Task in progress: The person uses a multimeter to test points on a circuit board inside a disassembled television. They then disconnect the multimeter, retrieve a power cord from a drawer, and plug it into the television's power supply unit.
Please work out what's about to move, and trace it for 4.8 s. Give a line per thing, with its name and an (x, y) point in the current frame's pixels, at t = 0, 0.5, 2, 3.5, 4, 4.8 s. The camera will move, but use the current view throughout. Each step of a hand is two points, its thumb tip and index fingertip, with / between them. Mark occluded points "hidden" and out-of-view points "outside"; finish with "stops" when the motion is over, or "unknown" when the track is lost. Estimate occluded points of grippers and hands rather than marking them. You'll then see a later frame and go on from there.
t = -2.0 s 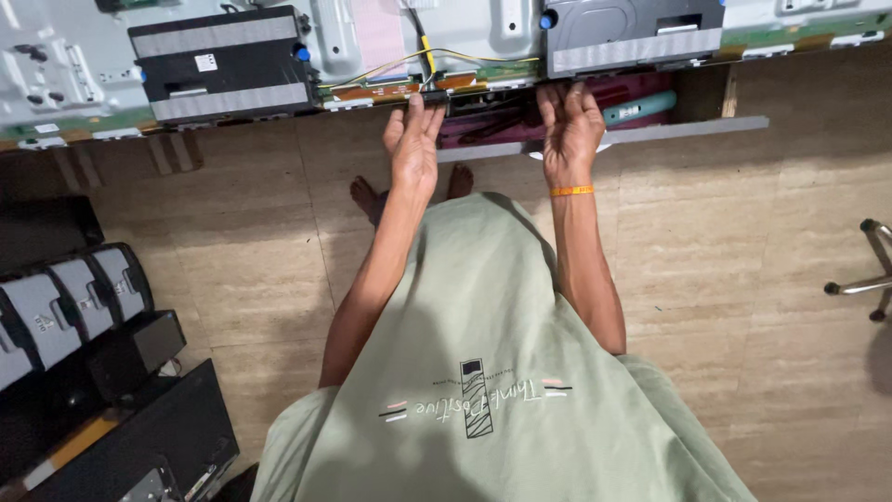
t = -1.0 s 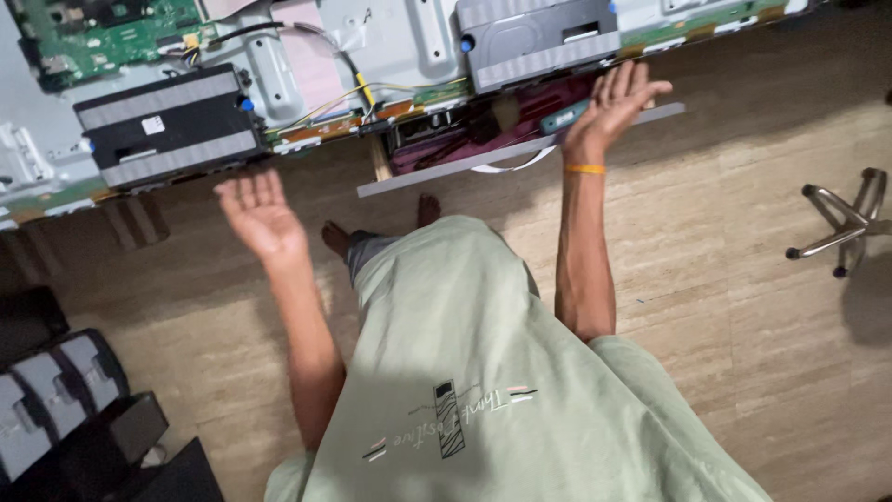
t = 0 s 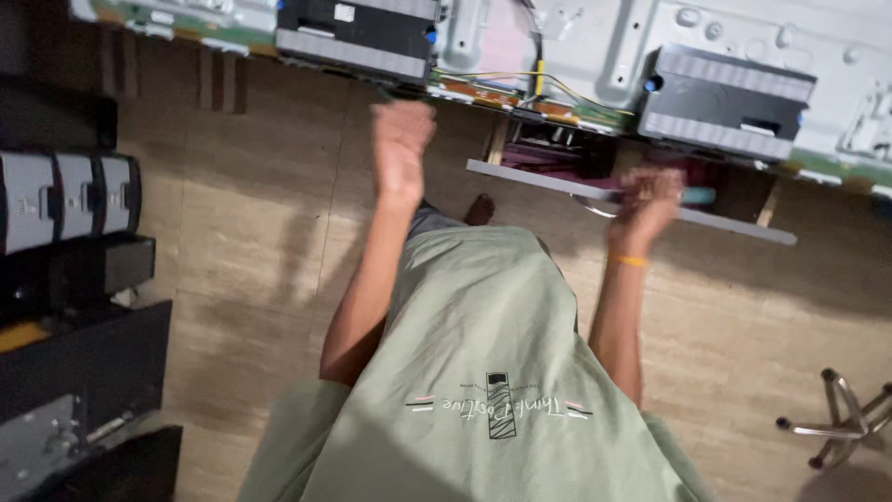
left hand: (376, 90)/(408, 79) (445, 87)/(467, 77) (171, 307)/(192, 302) (258, 356)/(263, 339) (298, 304)/(298, 286) (334, 308)/(333, 291)
right hand: (686, 159)/(666, 161) (578, 100)/(557, 123) (175, 232)/(169, 227) (182, 428)/(189, 419) (227, 377)/(234, 377) (247, 370)/(253, 366)

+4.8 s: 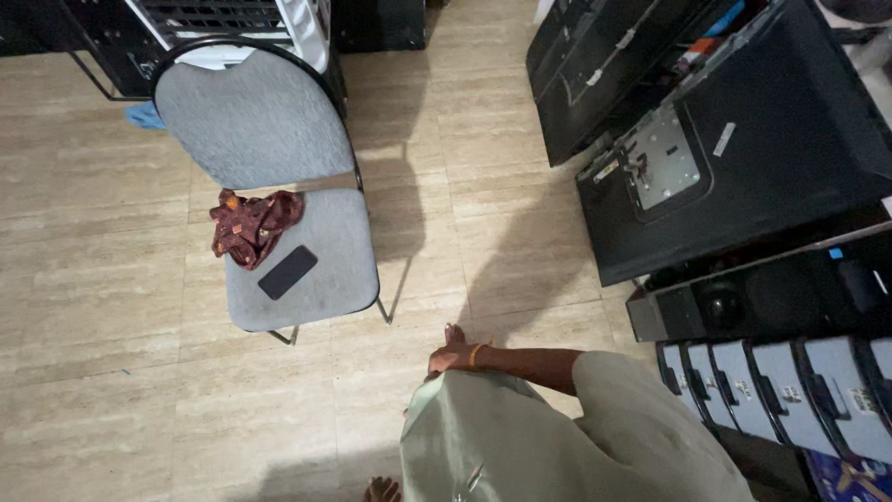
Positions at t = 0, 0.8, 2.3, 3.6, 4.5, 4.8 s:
black marker pen with blue end: hidden hidden hidden hidden (181, 449) (40, 475)
blue marker cap: hidden hidden hidden hidden (221, 431) (79, 477)
left hand: (368, 454)/(381, 457) (377, 469)/(389, 468) (368, 463)/(380, 461) (359, 462)/(369, 458) (194, 438)/(202, 417) (75, 473)/(83, 464)
right hand: (427, 366)/(431, 354) (418, 375)/(424, 355) (427, 378)/(439, 368) (421, 376)/(428, 375) (221, 431)/(197, 434) (76, 428)/(57, 433)

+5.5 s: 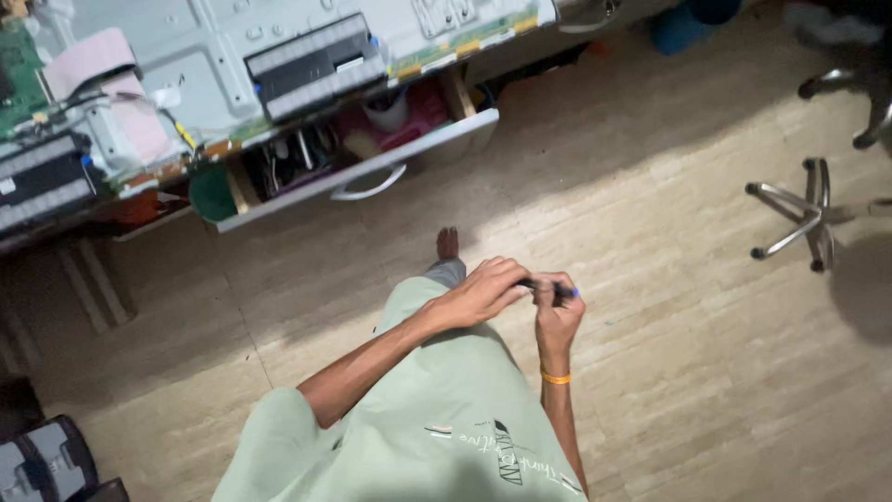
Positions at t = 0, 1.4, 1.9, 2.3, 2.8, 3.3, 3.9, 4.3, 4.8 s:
black marker pen with blue end: (549, 287) (629, 17) (632, 12) (630, 15) (629, 13) (647, 17) (644, 44) (670, 79) (642, 56)
blue marker cap: hidden (574, 91) (559, 94) (565, 98) (567, 94) (566, 89) (600, 80) (636, 90) (612, 65)
left hand: (524, 295)/(527, 284) (620, 21)/(608, 42) (599, 23)/(591, 47) (606, 29)/(597, 54) (610, 24)/(601, 49) (605, 13)/(605, 28) (662, 24)/(642, 21) (674, 50)/(666, 42) (643, 34)/outside
right hand: (543, 277)/(534, 282) outside outside outside outside outside (663, 23)/outside outside (664, 6)/outside

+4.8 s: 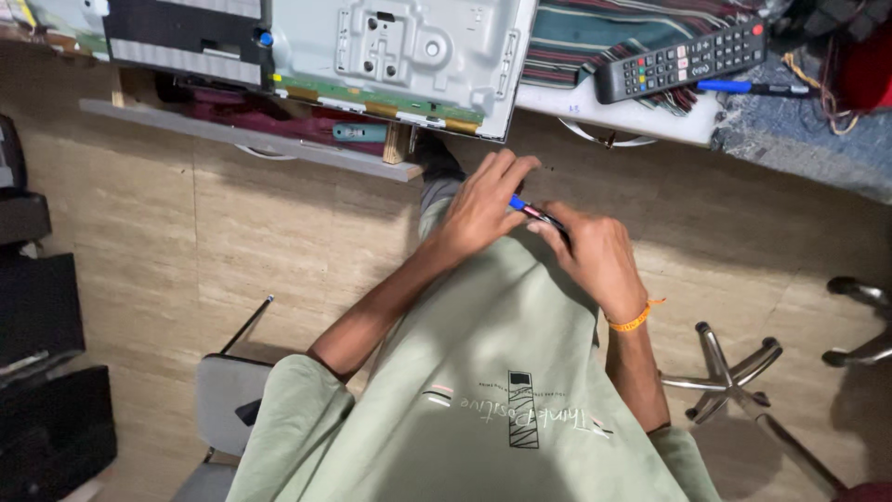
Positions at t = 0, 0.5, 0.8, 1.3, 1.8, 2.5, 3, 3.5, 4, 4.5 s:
black marker pen with blue end: (545, 219) (706, 18) outside outside outside outside outside outside outside hidden
blue marker cap: (517, 204) outside outside outside outside outside outside outside outside hidden
grey drawer with curved handle: (254, 132) (254, 132) (254, 132) (254, 132) (254, 132) (262, 84) (265, 57) hidden hidden hidden
left hand: (531, 214)/(535, 161) (512, 214)/(503, 183) (528, 226)/(518, 198) (534, 213)/(523, 186) (500, 176)/(479, 153) (434, 107)/(436, 113) (225, 93)/(234, 94) outside outside outside
right hand: (530, 221)/(542, 202) (680, 94)/(701, 67) (554, 194)/(558, 170) (586, 177)/(595, 151) (548, 183)/(550, 158) (446, 174)/(444, 154) (294, 145)/(290, 122) (175, 115)/(169, 94) (100, 8)/outside outside

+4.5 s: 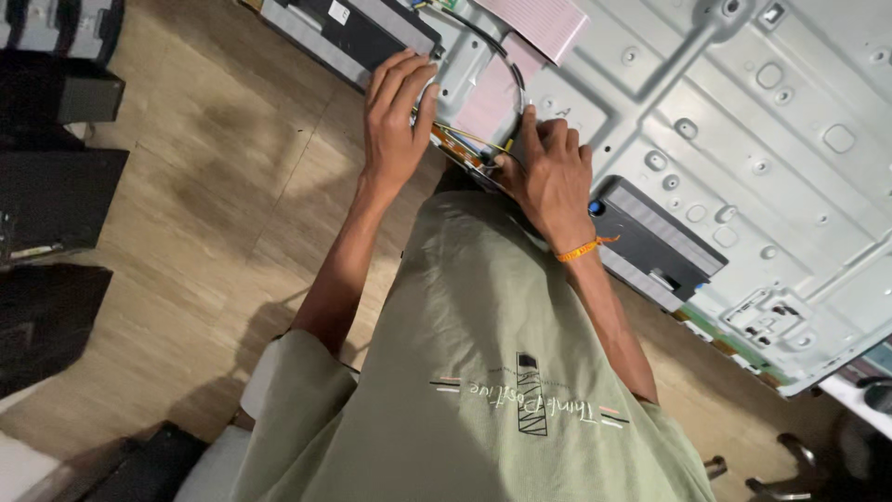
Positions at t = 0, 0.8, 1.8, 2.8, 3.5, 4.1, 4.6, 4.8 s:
left hand: (434, 87)/(434, 69) (423, 86)/(427, 55) (434, 119)/(435, 66) (424, 95)/(435, 67) (356, 41)/outside (301, 35)/(234, 17) (275, 34)/(303, 40) (272, 33)/(303, 39)
right hand: (501, 164)/(532, 109) (468, 159)/(487, 120) (430, 157)/(450, 141) (429, 112)/(464, 93) (525, 200)/(521, 193) (494, 233)/(498, 230) (483, 226)/(505, 212) (478, 224)/(499, 209)

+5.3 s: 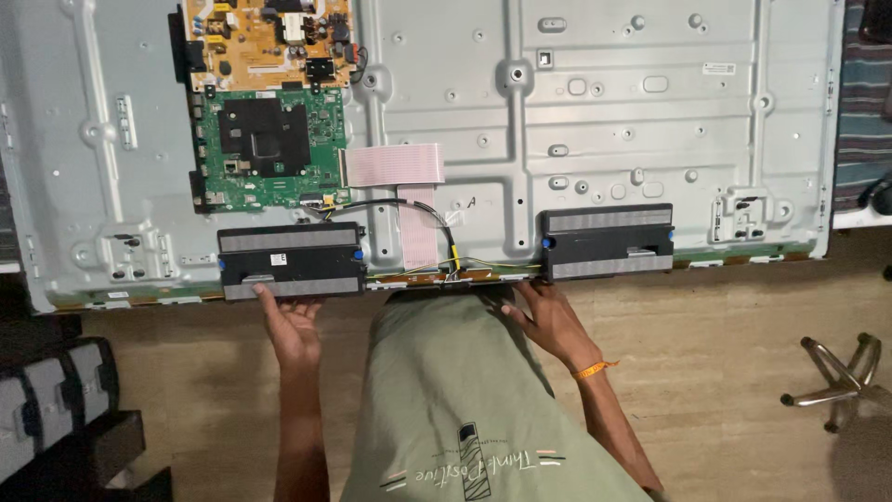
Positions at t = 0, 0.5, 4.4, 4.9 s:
left hand: (258, 293)/(277, 277) (255, 292)/(274, 283) (432, 256)/(434, 245) (434, 256)/(437, 248)
right hand: (506, 308)/(513, 281) (496, 305)/(501, 299) unknown

